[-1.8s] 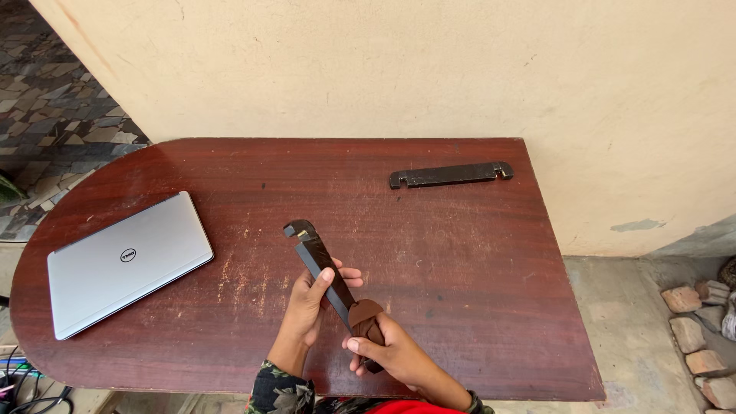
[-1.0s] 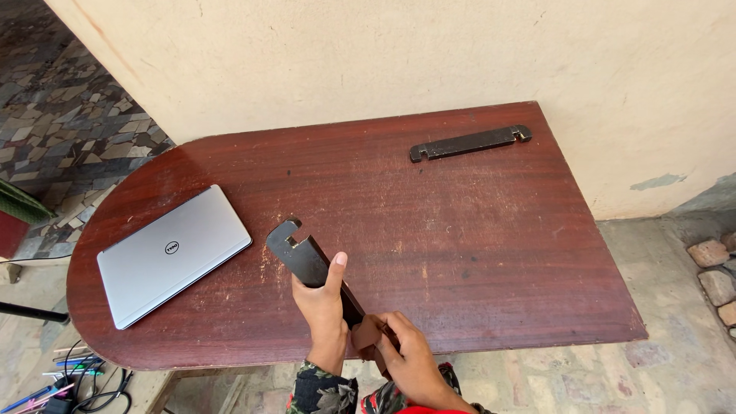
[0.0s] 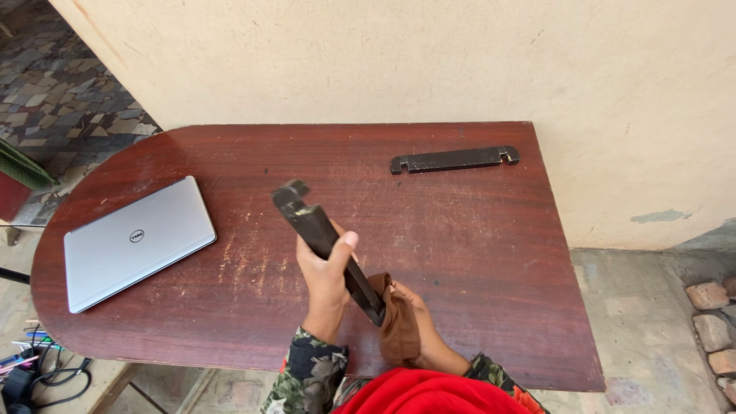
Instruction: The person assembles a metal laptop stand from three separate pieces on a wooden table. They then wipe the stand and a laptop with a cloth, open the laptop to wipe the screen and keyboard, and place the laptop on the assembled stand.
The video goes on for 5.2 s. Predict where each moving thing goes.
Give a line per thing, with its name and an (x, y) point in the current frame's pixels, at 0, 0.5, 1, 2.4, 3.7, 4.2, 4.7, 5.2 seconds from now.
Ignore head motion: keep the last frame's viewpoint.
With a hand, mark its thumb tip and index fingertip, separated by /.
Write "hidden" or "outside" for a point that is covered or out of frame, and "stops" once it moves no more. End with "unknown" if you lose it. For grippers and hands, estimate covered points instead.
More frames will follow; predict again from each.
dark tapered stand leg with hook: (338, 259) (382, 261) (392, 213) hidden hidden hidden hidden hidden
brown cloth: (394, 322) (443, 266) (456, 291) outside (47, 318) outside (15, 387) outside
small white product box: hidden hidden hidden outside (12, 335) outside outside outside
left hand: (354, 234)/(335, 227) (395, 233)/(359, 231) (379, 221)/(371, 208) outside outside outside outside outside
right hand: (388, 288)/(375, 281) (433, 274)/(416, 281) (448, 299)/(449, 293) outside (26, 344)/(55, 320) outside outside/(19, 393) outside

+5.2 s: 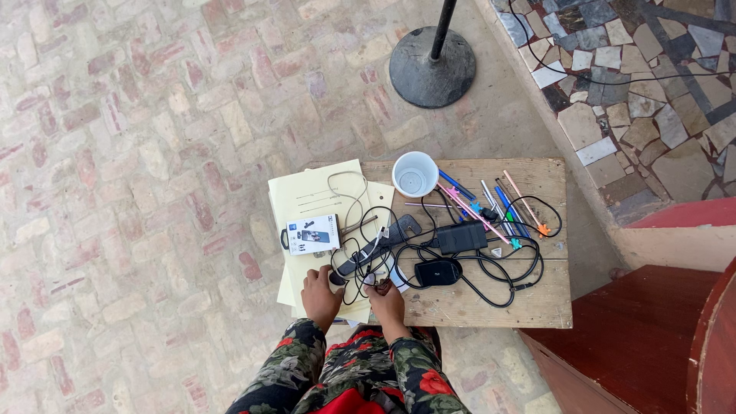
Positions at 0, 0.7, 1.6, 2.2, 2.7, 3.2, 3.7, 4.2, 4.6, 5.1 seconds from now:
dark tapered stand leg with hook: (375, 250) (359, 277) (366, 352) outside outside outside outside outside outside outside
brown cloth: (383, 287) (402, 270) (475, 323) outside outside outside outside outside outside outside
left hand: (343, 289)/(331, 267) (345, 316)/(336, 298) outside/(324, 372) outside outside outside outside outside outside outside
right hand: (365, 285)/(374, 291) (407, 250)/(403, 257) (508, 303)/(473, 301) outside outside outside outside outside outside outside

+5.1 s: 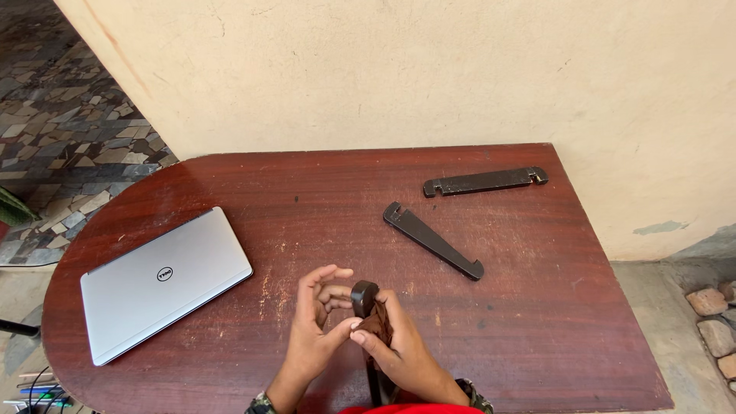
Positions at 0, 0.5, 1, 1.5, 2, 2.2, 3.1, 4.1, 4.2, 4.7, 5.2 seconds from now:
dark tapered stand leg with hook: (370, 339) (397, 315) (408, 314) (390, 315) (382, 320) (382, 336) (370, 291) (380, 307) (374, 277) (343, 268) (336, 278)
brown cloth: (375, 325) (415, 293) (428, 289) (395, 302) (424, 275) (404, 295) (370, 302) (385, 291) (362, 330) (354, 316) (346, 303)
left hand: (359, 318)/(341, 270) (387, 358)/(376, 332) (394, 359)/(385, 336) (391, 371)/(404, 369) (358, 362)/(352, 330) (353, 349)/(343, 329) (336, 305)/(364, 309) (354, 307)/(384, 309) (343, 295)/(367, 292) (328, 291)/(348, 277) (325, 297)/(327, 273)
right hand: (358, 330)/(362, 303) (423, 266)/(425, 253) (426, 266)/(436, 255) (372, 301)/(369, 292) (440, 237)/(422, 253) (389, 284)/(399, 292) (359, 354)/(346, 315) (388, 270)/(380, 231) (367, 300)/(361, 263) (370, 303)/(356, 291) (333, 331)/(312, 313)

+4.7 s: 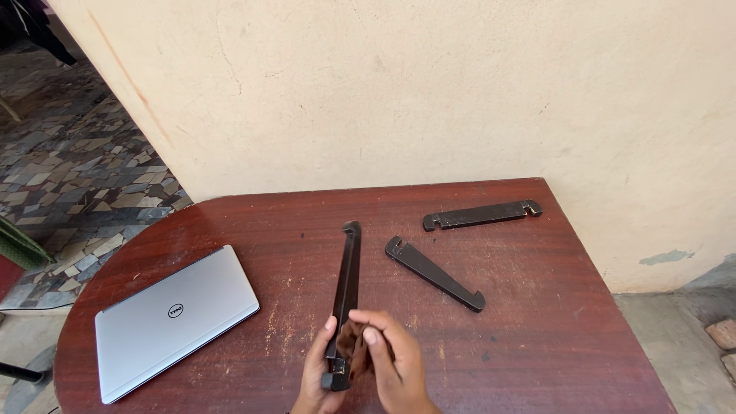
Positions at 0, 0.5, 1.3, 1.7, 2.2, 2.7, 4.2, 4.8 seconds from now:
dark tapered stand leg with hook: (346, 301) (339, 311) (278, 327) (233, 345) (181, 393) (159, 385) (185, 345) (196, 355)
brown cloth: (355, 347) (347, 334) (301, 386) (281, 408) outside outside (262, 299) (279, 294)
left hand: (331, 324)/(351, 310) (328, 330)/(330, 307) (260, 342)/(274, 331) (212, 368)/(232, 350) outside/(175, 406) (165, 408)/(175, 395) (182, 339)/(189, 346) (188, 344)/(221, 347)
right hand: (371, 334)/(357, 323) (335, 363)/(315, 345) (308, 412)/(283, 398) (282, 386)/(279, 377) outside outside (278, 274)/(279, 276) (353, 297)/(354, 294)

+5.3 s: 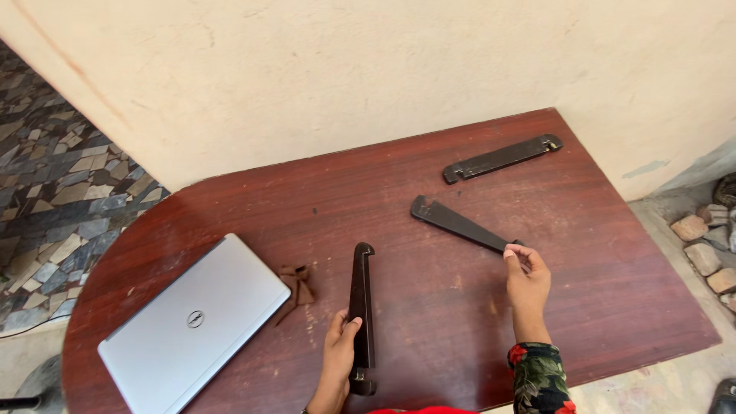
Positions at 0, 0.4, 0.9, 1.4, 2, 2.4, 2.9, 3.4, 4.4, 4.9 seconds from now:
dark tapered stand leg with hook: (466, 228) (475, 221) (481, 236) (466, 253) (476, 244) (506, 244) (540, 225) (547, 224) (529, 243) (531, 243)
dark tapered stand leg with hook: (362, 319) (418, 268) (442, 263) stops
dark stand crossbar with two notches: (503, 158) (503, 158) (503, 158) (503, 158) (493, 160) (530, 197) (557, 201) (560, 202) (570, 198) (583, 189)
left hand: (355, 318)/(357, 311) (426, 285)/(404, 268) (496, 272)/(474, 250) (483, 277)/(450, 249) (484, 274)/(461, 268) (516, 276)/(489, 270) (534, 262)/(518, 236) (533, 260)/(522, 223) (519, 266)/(486, 246) (520, 260)/(501, 275)
right hand: (506, 250)/(506, 246) (516, 258)/(524, 233) (504, 280)/(516, 260) (538, 256)/(536, 244) (530, 166)/(525, 151) (567, 193)/(560, 191) (576, 208)/(566, 190) (574, 209)/(567, 195) (573, 207)/(568, 193) (580, 201)/(573, 187)

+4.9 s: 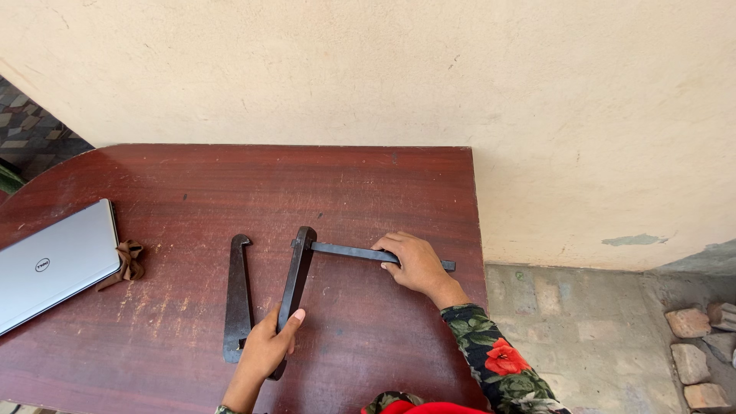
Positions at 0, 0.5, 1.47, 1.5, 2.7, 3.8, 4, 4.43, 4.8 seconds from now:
dark tapered stand leg with hook: (238, 299) (238, 299) (247, 300) (246, 300) (416, 295) (420, 295) (419, 295) (419, 304) (420, 302)
dark stand crossbar with two notches: (374, 255) (369, 255) (363, 252) (363, 252) (363, 252) (358, 246) stops
left hand: (301, 313)/(293, 320) (302, 319)/(294, 316) (256, 313)/(236, 312) (257, 312)/(239, 311) (378, 295)/(379, 275) (379, 253)/(381, 236) stops
right hand: (380, 266)/(375, 250) (377, 267)/(370, 250) (393, 310)/(395, 283) (396, 315)/(399, 290) (414, 330)/(421, 318) (421, 332)/(429, 313) (419, 330)/(426, 312) (419, 334)/(428, 309) (422, 323)/(427, 300)

